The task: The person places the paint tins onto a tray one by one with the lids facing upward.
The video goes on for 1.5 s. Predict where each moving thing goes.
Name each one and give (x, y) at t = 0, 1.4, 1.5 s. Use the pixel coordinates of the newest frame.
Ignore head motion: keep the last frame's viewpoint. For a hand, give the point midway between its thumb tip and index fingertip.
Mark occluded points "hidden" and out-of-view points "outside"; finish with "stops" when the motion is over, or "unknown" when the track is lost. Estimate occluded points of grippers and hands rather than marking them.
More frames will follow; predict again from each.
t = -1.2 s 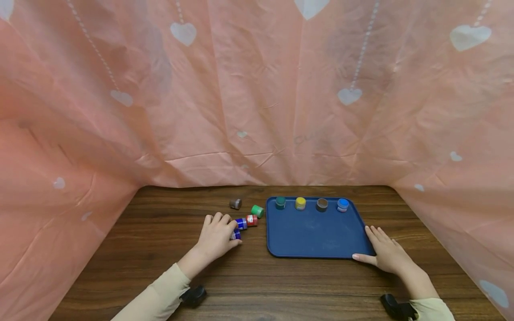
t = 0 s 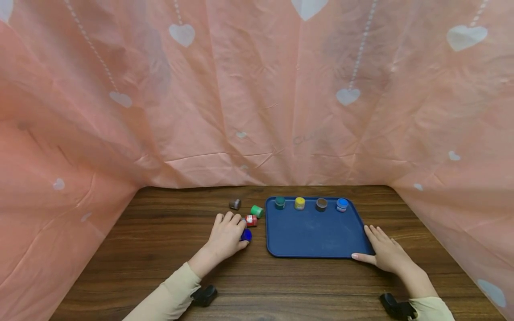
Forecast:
dark blue paint tin: (246, 236) (289, 219) hidden
left hand: (251, 236) (294, 220) unknown

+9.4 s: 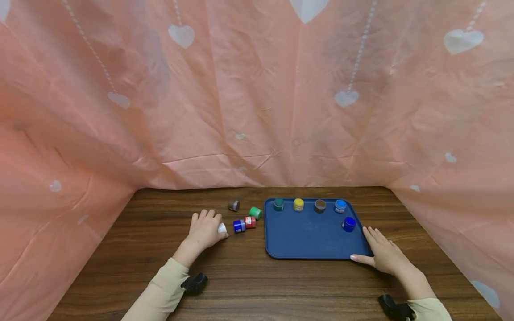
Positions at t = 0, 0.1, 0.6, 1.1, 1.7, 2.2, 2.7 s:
white paint tin: (222, 229) (222, 229) (227, 224) (237, 220) (260, 216) (283, 214) hidden
left hand: (229, 229) (230, 228) (233, 226) (244, 222) (267, 217) (290, 216) unknown

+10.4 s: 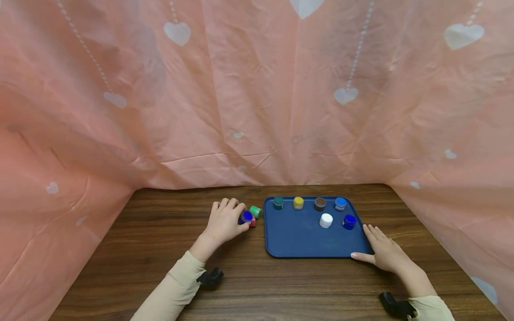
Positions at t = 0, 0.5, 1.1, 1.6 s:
dark blue paint tin: (247, 218) (262, 214) (283, 210) (297, 208)
left hand: (252, 217) (268, 215) (290, 210) (303, 208)

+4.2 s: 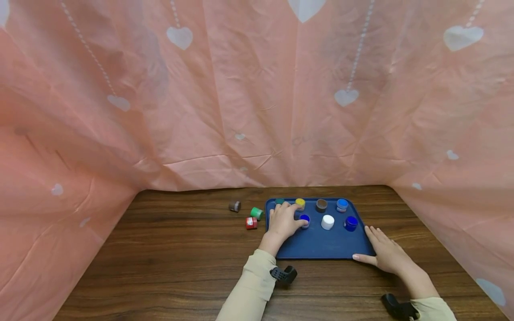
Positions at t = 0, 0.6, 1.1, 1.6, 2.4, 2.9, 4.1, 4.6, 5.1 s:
brown paint tin: (234, 206) (234, 206) hidden hidden (237, 206) (236, 205) (235, 204) (240, 198) (258, 197)
left hand: (310, 214) (295, 197) (266, 189) (251, 193) (244, 205) (244, 204) (242, 204) (248, 197) (265, 197)

